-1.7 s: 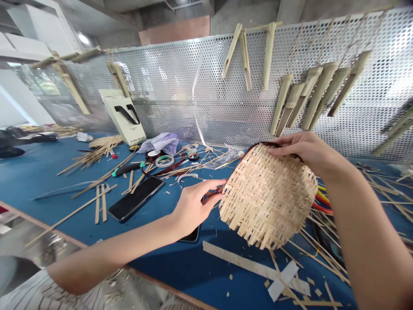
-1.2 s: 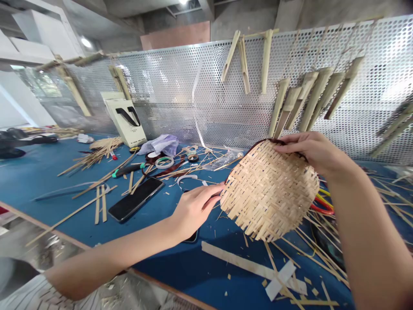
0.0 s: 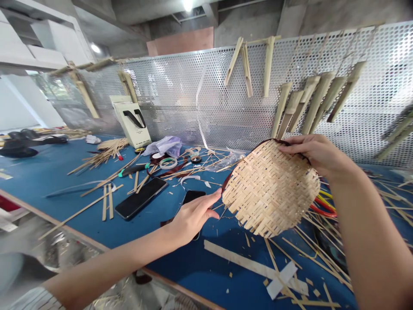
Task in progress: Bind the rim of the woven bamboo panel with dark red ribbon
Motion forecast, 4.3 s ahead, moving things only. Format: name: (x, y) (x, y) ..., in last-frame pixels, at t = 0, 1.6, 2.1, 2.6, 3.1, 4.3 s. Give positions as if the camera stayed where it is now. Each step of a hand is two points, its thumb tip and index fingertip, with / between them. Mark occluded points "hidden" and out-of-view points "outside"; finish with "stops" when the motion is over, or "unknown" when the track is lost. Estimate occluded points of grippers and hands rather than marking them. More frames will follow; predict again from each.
woven bamboo panel: (271, 189) (275, 194) (271, 202) (259, 211) (255, 216) (265, 223)
dark red ribbon: (225, 185) (229, 187) (224, 201) (216, 201) (217, 203) (224, 205)
left hand: (211, 210)/(221, 196) (219, 215)/(233, 202) (213, 177)/(222, 171) (246, 161)/(243, 172) (243, 174)/(243, 177) (243, 190)/(246, 189)
right hand: (277, 149)/(278, 146) (276, 152)/(276, 149) (275, 153)/(273, 149) (259, 161)/(255, 154) (252, 166)/(244, 161) (251, 167)/(260, 175)

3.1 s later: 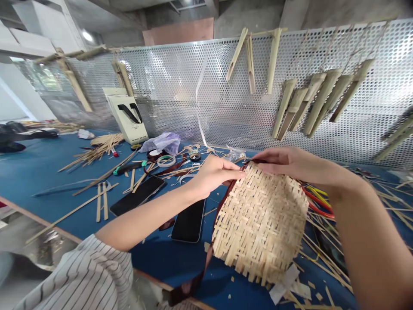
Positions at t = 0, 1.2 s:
woven bamboo panel: (261, 221) (271, 228)
left hand: (248, 176)/(248, 179) (247, 193)/(250, 192)
right hand: (257, 168)/(249, 162) (255, 169)/(264, 177)

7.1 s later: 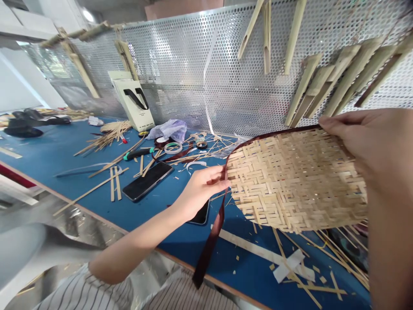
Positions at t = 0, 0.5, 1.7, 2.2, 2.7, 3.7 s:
dark red ribbon: (226, 176) (226, 177) (223, 161) (230, 160) (229, 164) (229, 176)
left hand: (232, 181)/(238, 169) (227, 174)/(230, 167) (217, 171)/(222, 157) (226, 181)/(234, 163) (224, 184)/(236, 164) (234, 175)/(234, 171)
right hand: (321, 121)/(323, 128) (321, 121)/(322, 126) (315, 129)/(322, 127) (313, 131)/(316, 128) (311, 127)/(313, 124) (311, 127)/(314, 124)

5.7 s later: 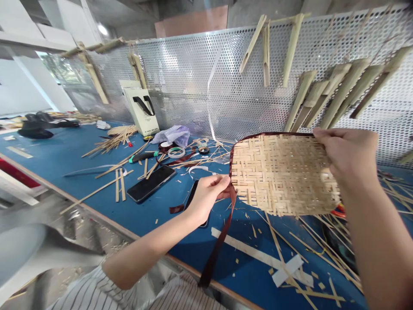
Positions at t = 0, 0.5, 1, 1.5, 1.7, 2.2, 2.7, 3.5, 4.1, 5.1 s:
woven bamboo panel: (285, 174) (284, 171) (285, 169) (276, 188) (273, 189) (277, 192) (263, 209) (253, 209) (254, 211) (250, 137)
dark red ribbon: (231, 183) (231, 181) (235, 181) (223, 184) (221, 186) (225, 192) (216, 215) (209, 214) (209, 215) (202, 196)
left hand: (235, 179)/(236, 189) (234, 189)/(239, 187) (246, 206)/(240, 183) (222, 164)/(224, 163) (223, 168)/(224, 165) (227, 176)/(227, 174) (236, 173)/(237, 178) (230, 175)/(232, 180) (233, 177)/(231, 184) (211, 169)/(221, 153)

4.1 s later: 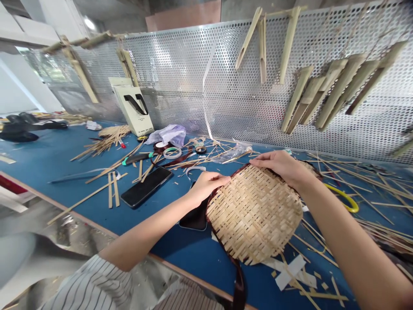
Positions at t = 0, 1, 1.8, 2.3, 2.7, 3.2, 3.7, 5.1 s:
woven bamboo panel: (254, 214) (253, 141) (232, 219) (231, 188) (232, 193) (232, 194) (229, 186) (225, 175)
dark red ribbon: (208, 220) (200, 207) (211, 281) (229, 232) (233, 237) (235, 241) (232, 230) (229, 215)
left hand: (232, 179)/(230, 186) (210, 176)/(220, 159) (207, 196)/(204, 173) (219, 186)/(218, 178) (218, 189)/(216, 181) (218, 190)/(216, 182) (215, 185)/(213, 177) (212, 177)/(210, 171)
right hand: (248, 162)/(251, 167) (388, 95)/(338, 102) (275, 220)/(266, 212) (273, 193)/(266, 187) (266, 205)/(264, 197) (274, 201)/(265, 199) (259, 209)/(253, 213) (251, 214)/(245, 216)

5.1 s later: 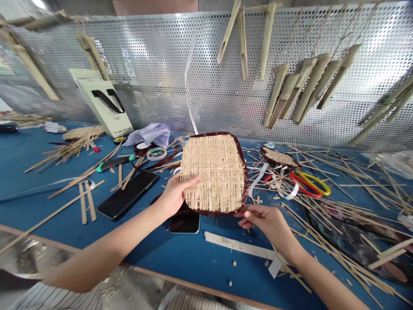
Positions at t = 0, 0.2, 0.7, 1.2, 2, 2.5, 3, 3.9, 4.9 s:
woven bamboo panel: (214, 174) (216, 175) (217, 179) (219, 184) (228, 204) (229, 206) (229, 210) (227, 209) (224, 203)
dark red ribbon: (221, 214) (222, 216) (223, 219) (224, 225) (228, 255) (226, 255) (226, 263) (222, 264) (225, 253)
left hand: (200, 177)/(199, 170) (201, 179)/(199, 172) (203, 181)/(200, 175) (205, 184)/(203, 178) (211, 202)/(211, 191) (211, 202)/(210, 193) (212, 205)/(211, 196) (210, 202)/(209, 195) (208, 196)/(207, 188)
right hand: (242, 210)/(237, 212) (239, 211)/(237, 217) (246, 203)/(239, 209) (249, 201)/(242, 208) (275, 156)/(265, 163) (253, 156)/(254, 165) (225, 147)/(231, 157) (222, 142)/(222, 148) (262, 158)/(257, 162)

